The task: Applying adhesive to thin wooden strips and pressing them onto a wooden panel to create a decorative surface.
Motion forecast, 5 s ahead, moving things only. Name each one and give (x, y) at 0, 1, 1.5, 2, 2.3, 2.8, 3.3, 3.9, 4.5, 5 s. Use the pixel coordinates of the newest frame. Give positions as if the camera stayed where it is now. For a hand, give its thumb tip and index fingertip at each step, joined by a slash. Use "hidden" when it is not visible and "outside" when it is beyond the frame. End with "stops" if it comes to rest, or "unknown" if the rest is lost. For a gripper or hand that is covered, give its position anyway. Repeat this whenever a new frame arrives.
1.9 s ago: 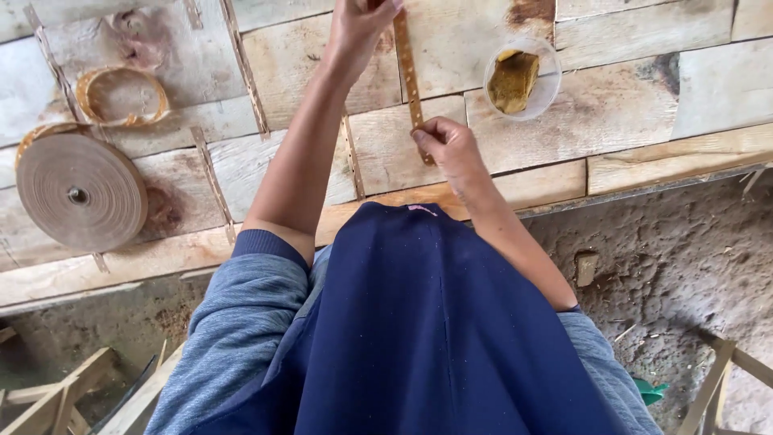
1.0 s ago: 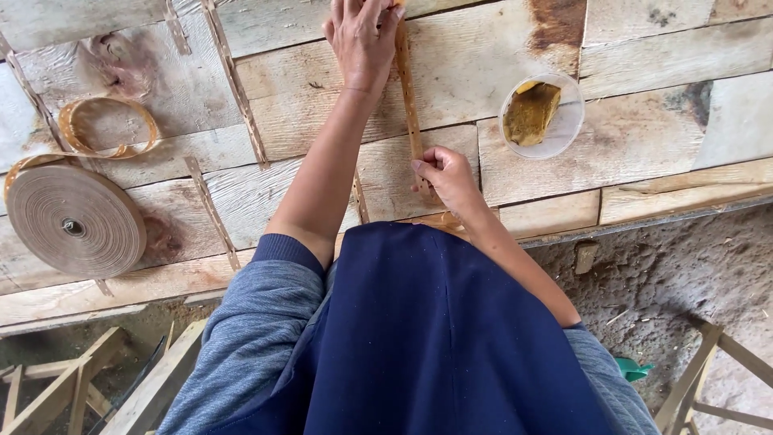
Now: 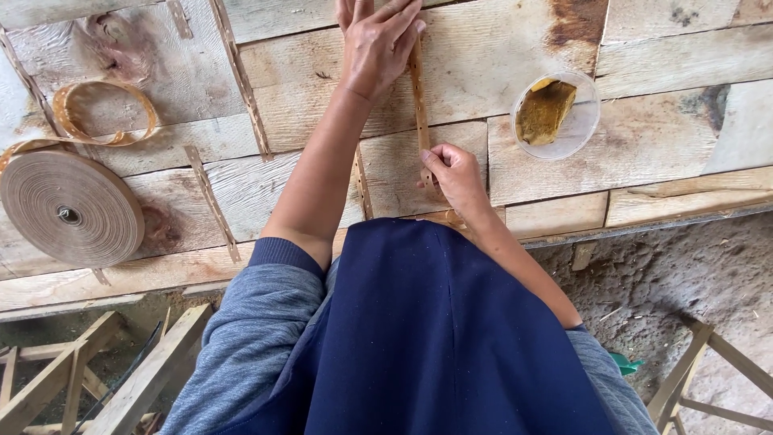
perforated brown tape strip: (419, 99) (417, 105) (421, 120) (421, 126) (420, 131) (427, 178) (428, 179) (511, 18) (506, 17) outside
left hand: (421, 21)/(420, 3) (419, 62)/outside (418, 72)/(429, 32) (422, 95)/(429, 61) (424, 111)/(428, 61) (429, 125)/(432, 84) (434, 144)/(433, 83) (434, 146)/(430, 77) (432, 146)/(431, 68) (432, 145)/(435, 56)
right hand: (420, 154)/(422, 166) (413, 152)/(415, 168) (416, 152)/(421, 171) (415, 153)/(418, 168) (414, 153)/(423, 173) (421, 152)/(422, 171) (422, 147)/(425, 166) (444, 21)/outside (406, 11)/outside outside

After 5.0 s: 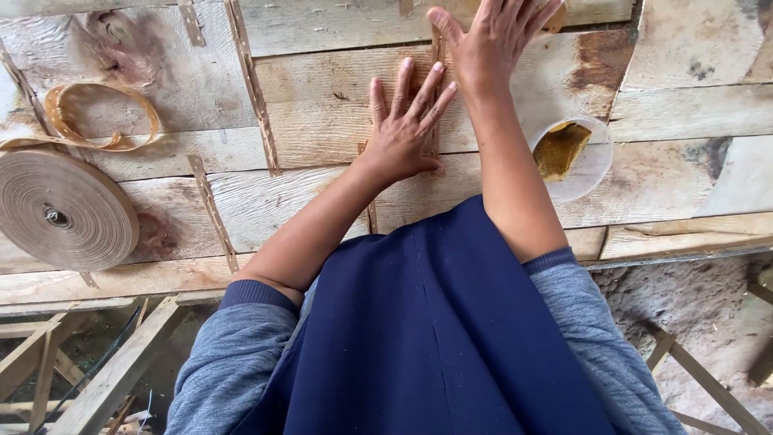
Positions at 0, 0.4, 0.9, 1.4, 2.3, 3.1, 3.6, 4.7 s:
perforated brown tape strip: (553, 17) (497, 7) (553, 0) (526, 5) (512, 105) (553, 212) (655, 252) (629, 135)
left hand: (440, 170)/(452, 84) (438, 169)/(454, 83) (439, 170)/(453, 86) (440, 170)/(446, 84) (446, 174)/(427, 97) (444, 234)/(456, 213) (588, 248)/(599, 201) (523, 186)/(519, 206)
right hand: (429, 7)/outside (428, 45)/(485, 9) (427, 2)/outside (424, 45)/outside (458, 157)/(458, 146) (627, 251)/(648, 224) (709, 303)/(697, 272) (717, 138)/(756, 107)

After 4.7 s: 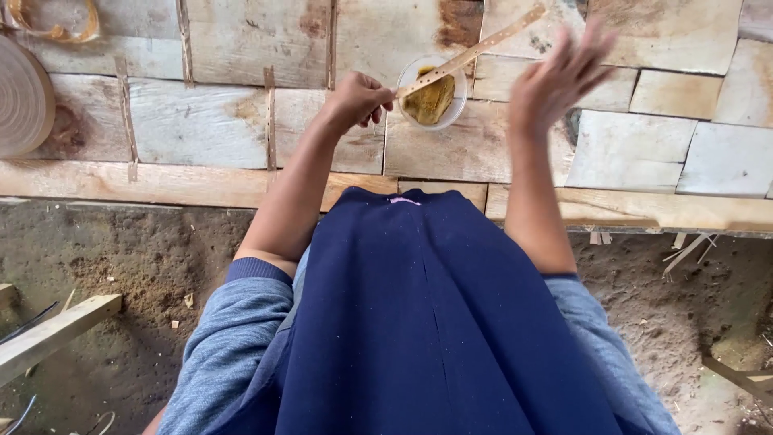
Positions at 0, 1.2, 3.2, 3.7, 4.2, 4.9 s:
perforated brown tape strip: (471, 52) (437, 69) (386, 134) (382, 137) (382, 134) (382, 150)
clear plastic cup with yellow sponge: (431, 93) (507, 67) (472, 108) stops
left hand: (394, 96)/(390, 112) (415, 93)/(431, 87) (386, 77)/(386, 66) unknown
right hand: (548, 72)/(559, 33) (468, 100)/(474, 69) (381, 180)/(379, 182) (378, 175)/(376, 183) stops

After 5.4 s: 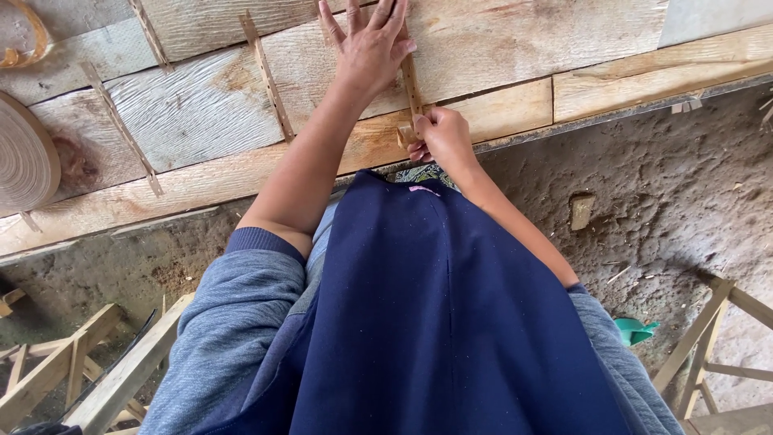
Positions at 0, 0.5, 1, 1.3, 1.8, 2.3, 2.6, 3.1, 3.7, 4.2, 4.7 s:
perforated brown tape strip: (412, 87) (415, 101) (409, 123) (412, 129) (411, 137) (417, 150) (414, 158) outside outside outside (428, 42)
left hand: (414, 41)/outside (416, 57)/(419, 24) (423, 92)/(416, 30) (422, 98)/(419, 53) (425, 109)/(420, 53) (430, 126)/(421, 54) (423, 123)/(421, 54) (430, 135)/(420, 56) (429, 131)/(420, 54) (429, 131)/(418, 52) (432, 139)/(413, 49)
right hand: (417, 119)/(414, 133) (415, 118)/(411, 133) (416, 119)/(414, 138) (419, 121)/(427, 139) (416, 129)/(422, 145) (419, 132)/(423, 146) (419, 131)/(422, 143) (406, 15)/outside outside (391, 9)/outside (411, 81)/(430, 29)

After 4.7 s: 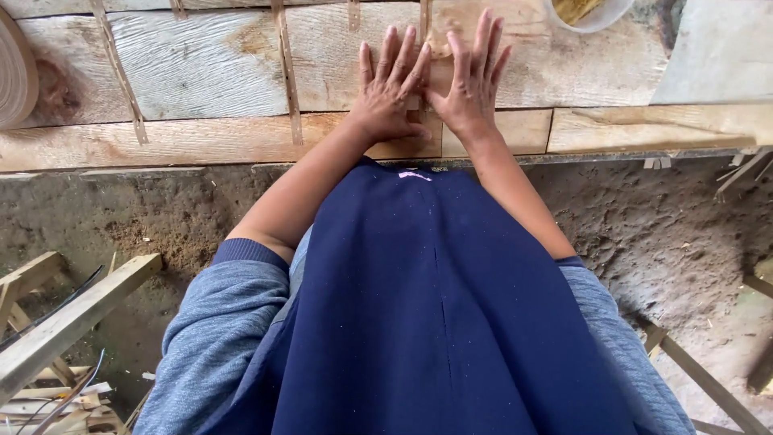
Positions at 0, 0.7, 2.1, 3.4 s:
perforated brown tape strip: (442, 43) (470, 86) outside outside
left hand: (428, 139)/(427, 47) (472, 73)/(470, 12) outside outside
right hand: (418, 79)/(448, 31) (477, 90)/(478, 78) outside outside

